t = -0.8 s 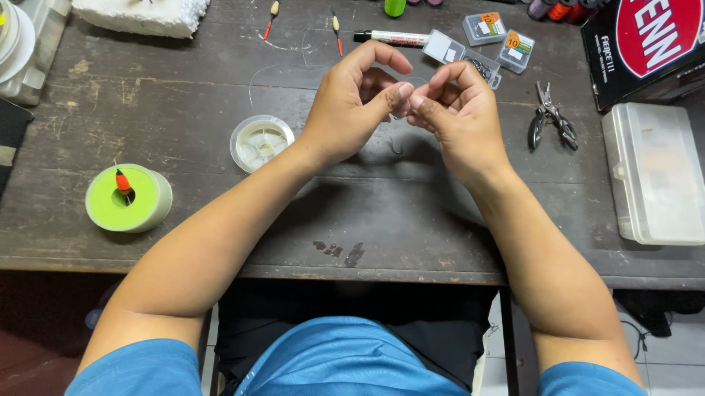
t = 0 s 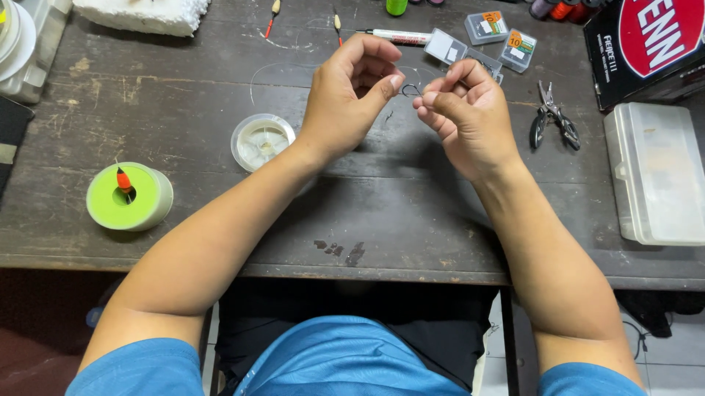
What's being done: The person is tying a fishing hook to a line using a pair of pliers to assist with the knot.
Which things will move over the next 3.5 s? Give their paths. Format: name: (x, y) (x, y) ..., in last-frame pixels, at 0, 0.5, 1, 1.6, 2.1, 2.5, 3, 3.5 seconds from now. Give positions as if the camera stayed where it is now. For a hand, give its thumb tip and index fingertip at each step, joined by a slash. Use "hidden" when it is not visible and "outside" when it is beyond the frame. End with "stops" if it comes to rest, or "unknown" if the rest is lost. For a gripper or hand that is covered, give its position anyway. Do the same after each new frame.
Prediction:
small dark fishing hook: (411, 90) (410, 96) (419, 85) (423, 86) (426, 93) (466, 75) (483, 79) (499, 82)
small dark fishing hook: (389, 116) (387, 118) (386, 130) (386, 134) (385, 138) (378, 131) (382, 129) (385, 131)
left hand: (401, 77)/(396, 63) (411, 86)/(399, 70) (411, 93)/(404, 72) (417, 114)/(414, 80) (409, 101)/(406, 69) (395, 96)/(398, 67) (370, 48)/(371, 60) (347, 25)/(347, 39)
right hand: (425, 96)/(451, 83) (410, 103)/(440, 96) (421, 96)/(450, 90) (425, 96)/(454, 92) (430, 103)/(452, 85) (472, 60)/(478, 52) (499, 46)/(528, 48) (506, 53)/(542, 51)

